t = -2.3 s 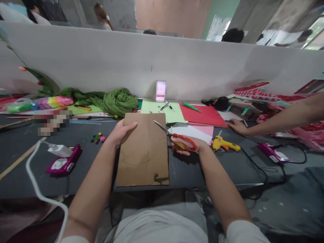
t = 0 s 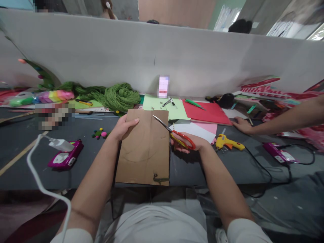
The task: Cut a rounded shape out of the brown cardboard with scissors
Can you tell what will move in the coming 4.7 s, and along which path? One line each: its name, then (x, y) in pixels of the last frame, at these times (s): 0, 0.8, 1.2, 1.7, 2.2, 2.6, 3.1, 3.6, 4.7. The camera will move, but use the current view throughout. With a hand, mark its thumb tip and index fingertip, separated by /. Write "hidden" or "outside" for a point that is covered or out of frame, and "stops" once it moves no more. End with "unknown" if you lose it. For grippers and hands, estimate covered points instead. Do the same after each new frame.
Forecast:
right hand: (170, 135)/(173, 145) (170, 137)/(172, 146) (170, 137)/(173, 147) (169, 137)/(174, 148) (169, 138)/(175, 148) (170, 136)/(173, 148) (169, 137)/(176, 149) (169, 137)/(176, 149) (166, 142)/(178, 146)

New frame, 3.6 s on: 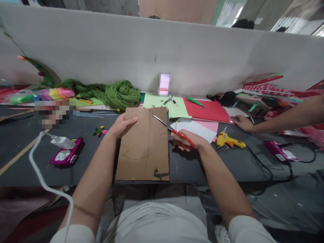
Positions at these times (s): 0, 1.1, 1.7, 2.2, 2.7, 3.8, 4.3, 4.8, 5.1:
large brown cardboard sheet: (144, 142) (143, 141) (142, 141) (140, 141) (144, 145) (150, 151) (150, 153) (157, 154) (146, 150)
small brown cardboard scrap: hidden hidden hidden hidden hidden (176, 121) (177, 121) (197, 115) (206, 112)
left hand: (139, 119)/(137, 116) (137, 117)/(136, 114) (135, 116)/(134, 114) (132, 115)/(132, 112) (139, 117)/(138, 114) (148, 122)/(148, 119) (149, 122)/(149, 119) (150, 121)/(152, 119) (140, 117)/(141, 115)
right hand: (170, 135)/(177, 147) (167, 140)/(179, 144) (171, 138)/(179, 145) (173, 137)/(175, 137) (162, 143)/(159, 143) (168, 123)/(167, 121) (169, 122)/(168, 120) unknown

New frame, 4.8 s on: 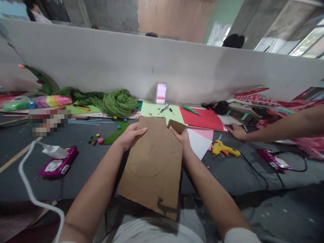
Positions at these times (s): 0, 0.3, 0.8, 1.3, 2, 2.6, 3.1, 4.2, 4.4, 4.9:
large brown cardboard sheet: (153, 163) (142, 159) (143, 158) (134, 154) (140, 149) (142, 136) (135, 127) (123, 105) (123, 105) (128, 107)
scissors with red and yellow handles: hidden hidden hidden (158, 148) (168, 137) (177, 128) (172, 128) (168, 132) (166, 134) (158, 138)
small brown cardboard scrap: (192, 124) (201, 121) (185, 128) (204, 130) stops
left hand: (146, 129)/(149, 127) (137, 125)/(138, 123) (141, 127)/(141, 125) (127, 121)/(130, 118) (129, 120)/(131, 117) (125, 117)/(125, 117) (114, 116)/(112, 114) (108, 113)/(109, 111) (106, 114)/(109, 110) (108, 116)/(116, 110)

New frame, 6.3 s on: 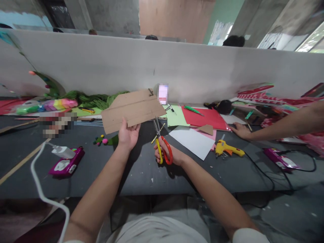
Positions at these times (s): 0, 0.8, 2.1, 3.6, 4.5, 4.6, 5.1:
large brown cardboard sheet: (134, 110) (143, 112) (144, 114) (147, 114) stops
scissors with red and yellow handles: (160, 138) (166, 134) (168, 133) (172, 132) stops
left hand: (123, 118)/(129, 112) (145, 124)/(150, 128) (146, 125)/(151, 129) (150, 126)/(155, 131) stops
right hand: (159, 137)/(156, 149) (158, 136)/(161, 147) (163, 129)/(162, 140) (167, 128)/(166, 141) (168, 128)/(169, 142) (168, 128)/(169, 141) (170, 125)/(167, 138)

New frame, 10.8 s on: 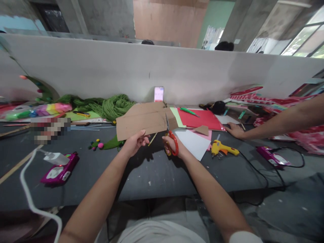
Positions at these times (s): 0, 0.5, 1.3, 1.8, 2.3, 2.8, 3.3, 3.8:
large brown cardboard sheet: (145, 119) (145, 119) (143, 119) (145, 119) (146, 119) (145, 118) (144, 118) (149, 114)
left hand: (146, 131)/(149, 137) (146, 131)/(149, 137) (146, 132)/(149, 139) (146, 132)/(148, 138) (145, 132)/(148, 138) (145, 131)/(148, 139) (144, 133)/(147, 139) (144, 132)/(152, 152)

